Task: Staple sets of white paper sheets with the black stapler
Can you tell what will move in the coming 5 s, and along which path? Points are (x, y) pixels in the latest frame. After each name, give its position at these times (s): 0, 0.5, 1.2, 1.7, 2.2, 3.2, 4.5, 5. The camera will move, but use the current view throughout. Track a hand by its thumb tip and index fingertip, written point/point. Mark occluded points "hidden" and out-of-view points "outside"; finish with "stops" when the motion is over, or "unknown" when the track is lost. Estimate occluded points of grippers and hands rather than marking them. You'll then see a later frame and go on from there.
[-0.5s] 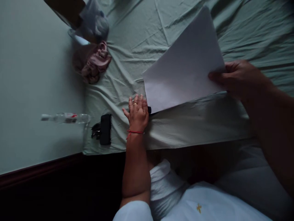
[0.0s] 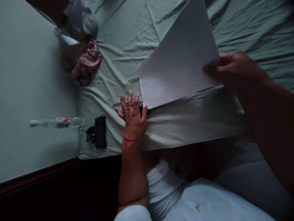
stack of white paper sheets: (180, 61) (180, 60) (173, 62) (176, 60) (180, 57) (174, 63) (170, 58) (180, 63)
black stapler: (142, 111) (122, 114) (105, 117) stops
left hand: (145, 106)/(138, 94) (124, 110)/(120, 99) (141, 101)/(139, 107) (143, 97)/(140, 108) (143, 97)/(139, 108) (136, 98)/(136, 99) (139, 102)/(129, 96) unknown
right hand: (206, 69)/(204, 72) (206, 69)/(205, 72) (204, 66)/(203, 68) (206, 60)/(208, 66) unknown

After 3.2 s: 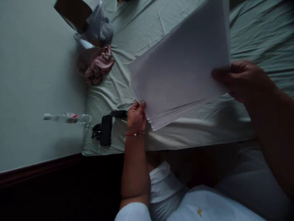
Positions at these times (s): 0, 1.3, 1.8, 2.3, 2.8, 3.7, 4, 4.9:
stack of white paper sheets: (183, 71) (179, 66) (188, 71) (178, 71) (175, 71) (183, 77) (174, 72) (184, 73)
left hand: (145, 100)/(144, 101) (147, 104)/(138, 98) unknown
right hand: (211, 72)/(212, 74) (204, 83)/(215, 77) (201, 87)/(209, 74) (201, 88)/(207, 77) (201, 86)/(203, 84) (199, 91)/(201, 80) (201, 86)/(204, 86) (205, 82)/(207, 84)

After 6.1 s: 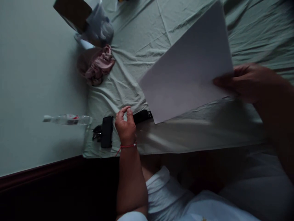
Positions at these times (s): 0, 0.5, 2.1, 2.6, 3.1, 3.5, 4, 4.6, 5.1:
stack of white paper sheets: (188, 72) (184, 78) (185, 79) (186, 78) (187, 75) (187, 75) (190, 60) (206, 56) (206, 46)
black stapler: (142, 117) (142, 117) (148, 117) (150, 118) (147, 116) (132, 118) (125, 119) stops
left hand: (129, 109)/(131, 106) (131, 107)/(133, 106) (144, 106)/(145, 99) (148, 107)/(148, 101) (151, 112)/(147, 102) (136, 112)/(131, 104) (135, 99)/(137, 96) (160, 91)/(155, 98) (157, 90)/(153, 99)
right hand: (213, 80)/(215, 82) (209, 84)/(212, 86) (208, 87)/(207, 87) (208, 86)/(208, 86) (208, 84)/(208, 83) (210, 84)/(209, 84) (219, 76)/(220, 75) (234, 66)/(231, 68) (233, 54)/(233, 63)

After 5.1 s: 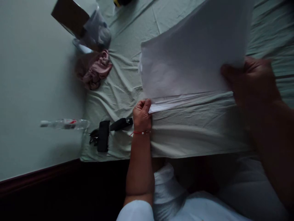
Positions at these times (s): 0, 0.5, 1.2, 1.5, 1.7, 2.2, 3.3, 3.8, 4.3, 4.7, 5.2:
stack of white paper sheets: (195, 56) (195, 57) (198, 53) (198, 53) (198, 54) (193, 54) (191, 85) (178, 78) (180, 75) (178, 72) (169, 76)
left hand: (151, 97)/(147, 105) (146, 95)/(148, 103) (145, 94)/(147, 104) (142, 95)/(147, 101) (149, 97)/(147, 102) (149, 104)/(144, 99) unknown

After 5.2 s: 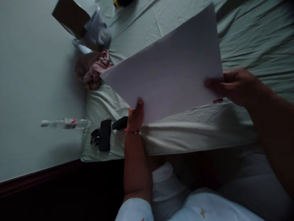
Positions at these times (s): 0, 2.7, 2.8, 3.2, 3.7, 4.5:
stack of white paper sheets: (171, 74) hidden hidden (194, 77) (188, 81) (187, 80)
black stapler: (121, 123) (144, 111) (144, 111) (144, 110) (143, 112) (145, 113)
left hand: (136, 100)/(135, 96) (142, 121)/(147, 107) (141, 121)/(146, 107) (141, 120)/(144, 106) (141, 120)/(142, 111) (138, 108)/(142, 110)

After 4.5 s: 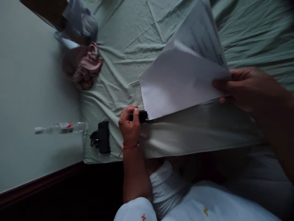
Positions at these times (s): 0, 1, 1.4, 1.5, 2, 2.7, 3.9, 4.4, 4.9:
stack of white paper sheets: (186, 74) (180, 78) (181, 76) (181, 77) (181, 73) (184, 59) (202, 45) stops
black stapler: (140, 116) (146, 119) (148, 119) (148, 119) (143, 119) (121, 111) stops
left hand: (134, 109)/(138, 111) (144, 99)/(142, 93) (147, 100)/(144, 93) (147, 101)/(144, 94) (145, 112)/(141, 103) unknown
right hand: (212, 84)/(210, 85) (209, 86)/(205, 87) (209, 87)/(206, 88) (209, 87)/(205, 87) (213, 83)/(204, 84) (216, 75)/(214, 77) (234, 63)/(234, 60) (232, 58)/(234, 61) (231, 62)/(232, 59)

